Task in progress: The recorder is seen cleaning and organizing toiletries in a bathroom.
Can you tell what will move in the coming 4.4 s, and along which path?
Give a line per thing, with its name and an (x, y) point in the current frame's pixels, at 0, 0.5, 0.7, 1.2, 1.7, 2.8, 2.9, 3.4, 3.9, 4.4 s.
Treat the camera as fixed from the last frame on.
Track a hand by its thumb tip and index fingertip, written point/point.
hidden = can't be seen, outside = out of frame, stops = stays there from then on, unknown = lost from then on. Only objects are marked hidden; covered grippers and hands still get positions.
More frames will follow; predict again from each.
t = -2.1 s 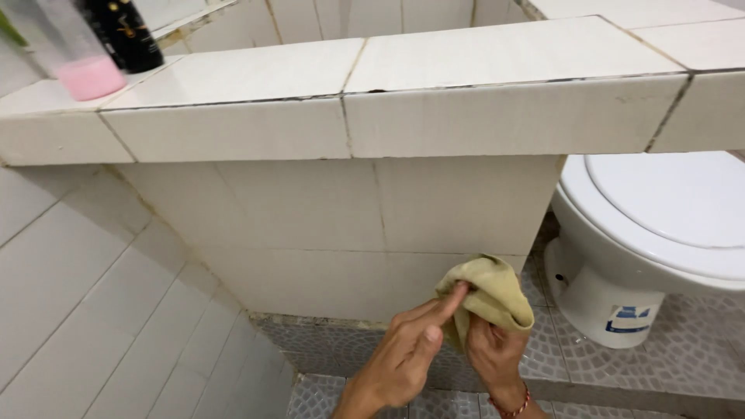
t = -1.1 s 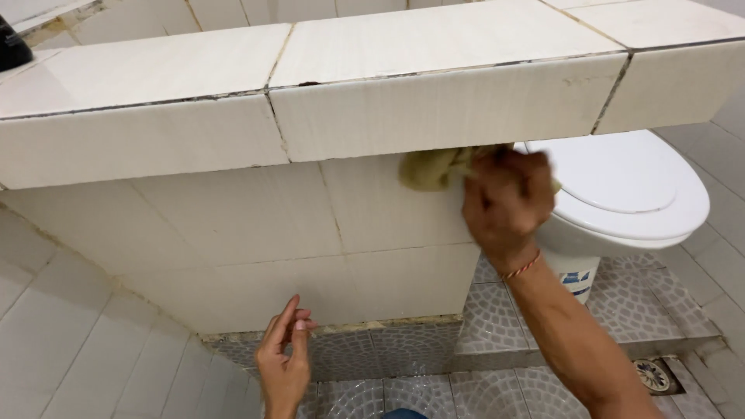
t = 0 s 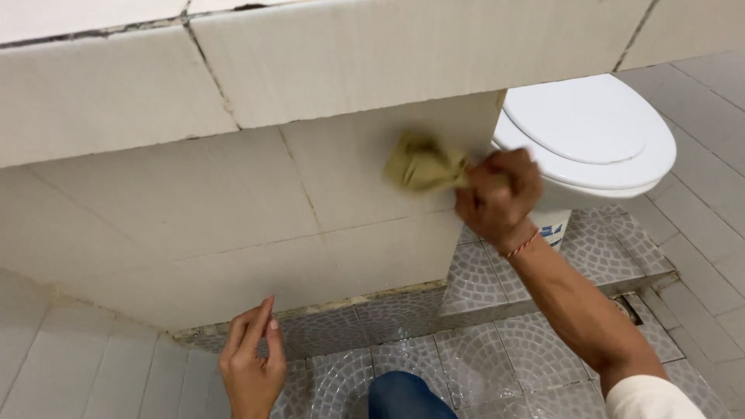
olive-green cleaning cloth: (433, 166) (416, 285) (425, 225) (418, 287) (379, 247) (304, 250) (289, 189) (292, 288) (251, 292) outside
left hand: (270, 323)/(269, 298) (270, 332)/(273, 310) (267, 335)/(270, 314) (259, 338)/(262, 316) (259, 340)/(260, 320) (230, 348)/(231, 329) (228, 350)/(228, 330) (193, 356)/(175, 332) (147, 380)/(125, 358) (134, 386)/(119, 367)
right hand: (468, 173)/(474, 173) (418, 291)/(415, 293) (457, 224)/(459, 230) (418, 299)/(425, 301) (364, 260)/(367, 258) (335, 246)/(346, 255) (331, 197)/(330, 207) (283, 298)/(285, 296) (244, 312)/(230, 308) (19, 218)/(13, 219)

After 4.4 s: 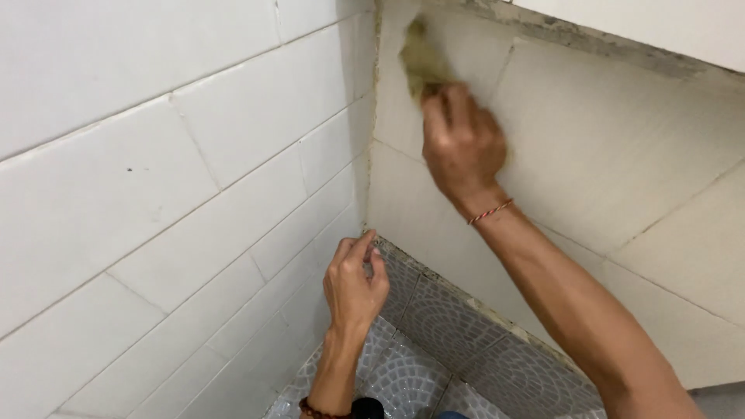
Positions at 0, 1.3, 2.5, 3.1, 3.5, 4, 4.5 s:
olive-green cleaning cloth: (426, 68) (392, 207) (524, 227) (578, 365) (708, 315) outside outside
left hand: (373, 253)/(372, 233) (373, 274)/(373, 263) (416, 263)/(397, 256) (444, 255)/(433, 276) (448, 263)/(445, 243) (491, 285)/(496, 242) (501, 287)/(509, 241)
right hand: (434, 102)/(432, 101) (379, 203)/(378, 197) (538, 251)/(536, 245) (586, 380)/(578, 366) (702, 341)/(703, 339) outside outside

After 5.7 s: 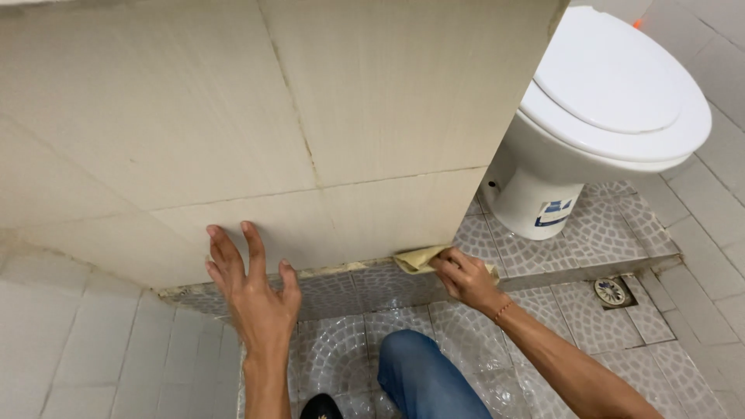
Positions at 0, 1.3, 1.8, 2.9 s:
olive-green cleaning cloth: (431, 260) (162, 177) outside (437, 258)
left hand: (283, 263)/(249, 222) (179, 296)/(131, 269) (80, 357)/(51, 339) (194, 312)/(183, 287)
right hand: (439, 266)/(436, 260) (158, 197)/(159, 199) outside (432, 274)/(422, 271)

